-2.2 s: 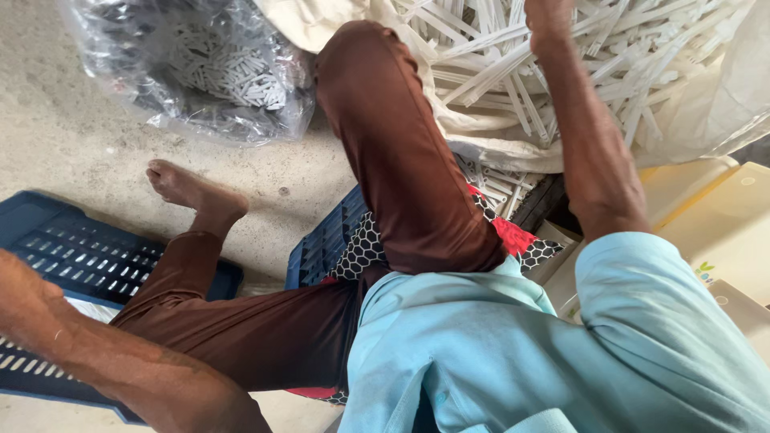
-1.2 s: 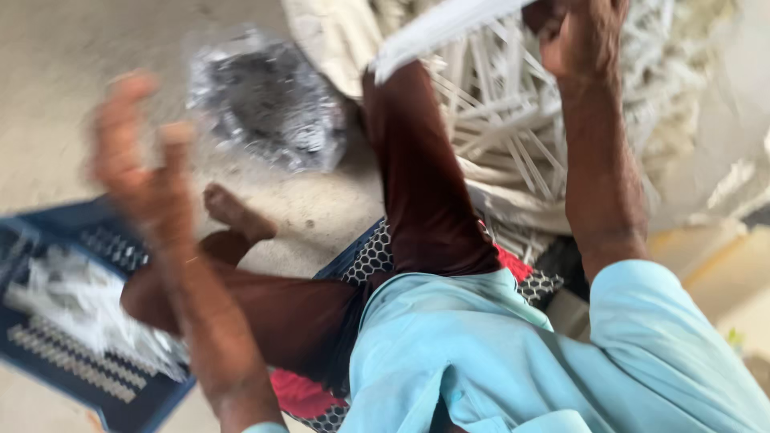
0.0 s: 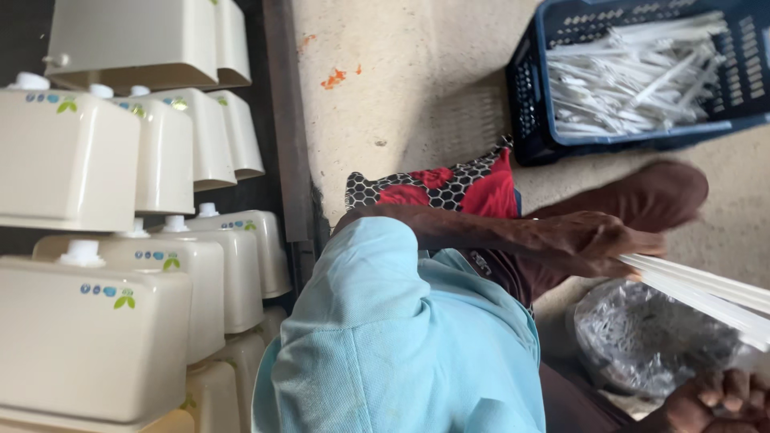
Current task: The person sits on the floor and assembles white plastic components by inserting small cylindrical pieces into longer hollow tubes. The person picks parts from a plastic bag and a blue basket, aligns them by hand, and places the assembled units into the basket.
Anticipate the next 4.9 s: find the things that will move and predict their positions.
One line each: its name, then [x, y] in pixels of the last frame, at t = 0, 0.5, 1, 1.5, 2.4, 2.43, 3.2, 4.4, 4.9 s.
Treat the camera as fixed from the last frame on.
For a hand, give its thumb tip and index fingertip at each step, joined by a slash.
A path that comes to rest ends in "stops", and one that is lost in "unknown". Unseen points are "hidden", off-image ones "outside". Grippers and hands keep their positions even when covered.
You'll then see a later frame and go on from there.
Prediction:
bunch of long white plastic tubes: [688, 290] [593, 228] [574, 242] [574, 253] [572, 246] [572, 246] [570, 243] [573, 243] [578, 240]
small white plastic insert: hidden [705, 310] [705, 297] [711, 287] [722, 269] [723, 269] [723, 279] [732, 286] [730, 308]
handful of small white plastic pieces: hidden [685, 334] [692, 322] [696, 320] [703, 293] [703, 294] [709, 307] [713, 313] hidden
left hand: [635, 286]/[654, 268] [572, 230]/[572, 227] [552, 243]/[551, 241] [557, 257]/[553, 255] [559, 248]/[550, 242] [559, 248]/[550, 243] [562, 247]/[547, 241] [563, 246]/[548, 240] [553, 241]/[558, 225]
right hand: outside/[756, 397] [713, 316]/[707, 317] [725, 299]/[711, 302] [723, 293]/[720, 291] [722, 268]/[734, 271] [723, 271]/[734, 274] [731, 281]/[734, 282] [739, 292]/[732, 293] [732, 319]/[726, 328]

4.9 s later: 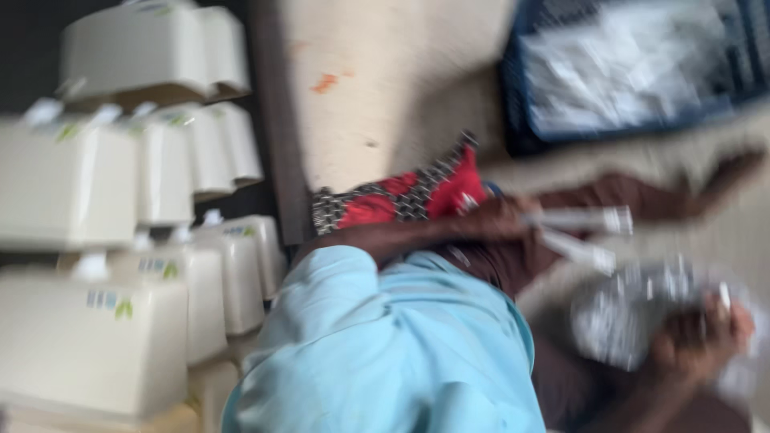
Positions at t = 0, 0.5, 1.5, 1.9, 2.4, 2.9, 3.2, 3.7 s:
bunch of long white plastic tubes: [561, 230] [539, 262] [534, 269] [532, 269] [546, 273] [614, 309] [602, 317] [597, 316]
small white plastic insert: [724, 296] [595, 347] [563, 326] [553, 319] [571, 329] [615, 364] [605, 363] [590, 358]
left hand: [535, 232]/[540, 214] [535, 266]/[529, 262] [526, 268]/[524, 265] [525, 269]/[522, 265] [546, 275]/[537, 265] [610, 311]/[604, 296] [594, 314]/[586, 296] [590, 315]/[582, 298]
right hand: [726, 307]/[720, 317] [603, 356]/[615, 363] [568, 331]/[571, 335] [567, 326]/[552, 334] [582, 346]/[572, 343] [623, 392]/[610, 378] [612, 383]/[589, 376] [599, 375]/[585, 370]

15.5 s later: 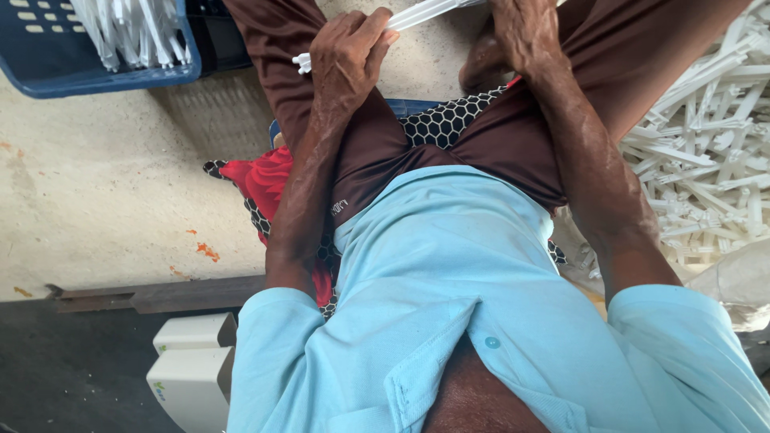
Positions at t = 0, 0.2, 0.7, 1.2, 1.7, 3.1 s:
left hand: [398, 33]/[386, 15] [401, 37]/[389, 15] [420, 25]/[407, 6] [410, 33]/[393, 20] [411, 37]/[397, 20] [406, 40]/[394, 7]
right hand: outside outside outside outside outside/[501, 3] outside

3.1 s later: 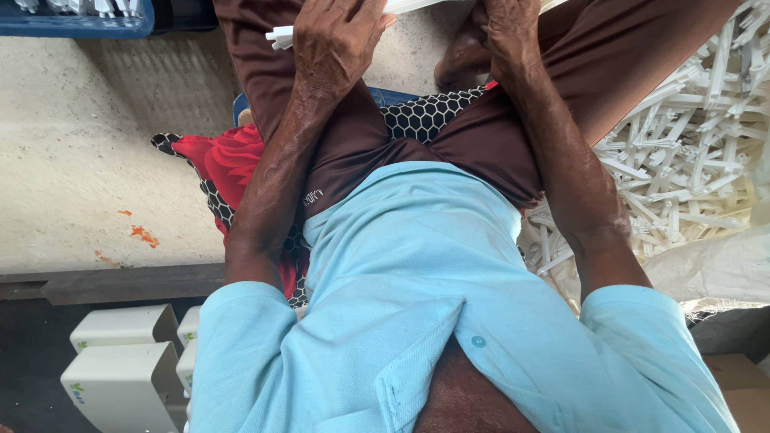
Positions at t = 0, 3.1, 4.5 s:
bunch of long white plastic tubes: hidden [732, 154] outside
left hand: [390, 24]/outside [591, 21]/outside outside
right hand: outside [760, 140]/outside [477, 69]/[451, 87]

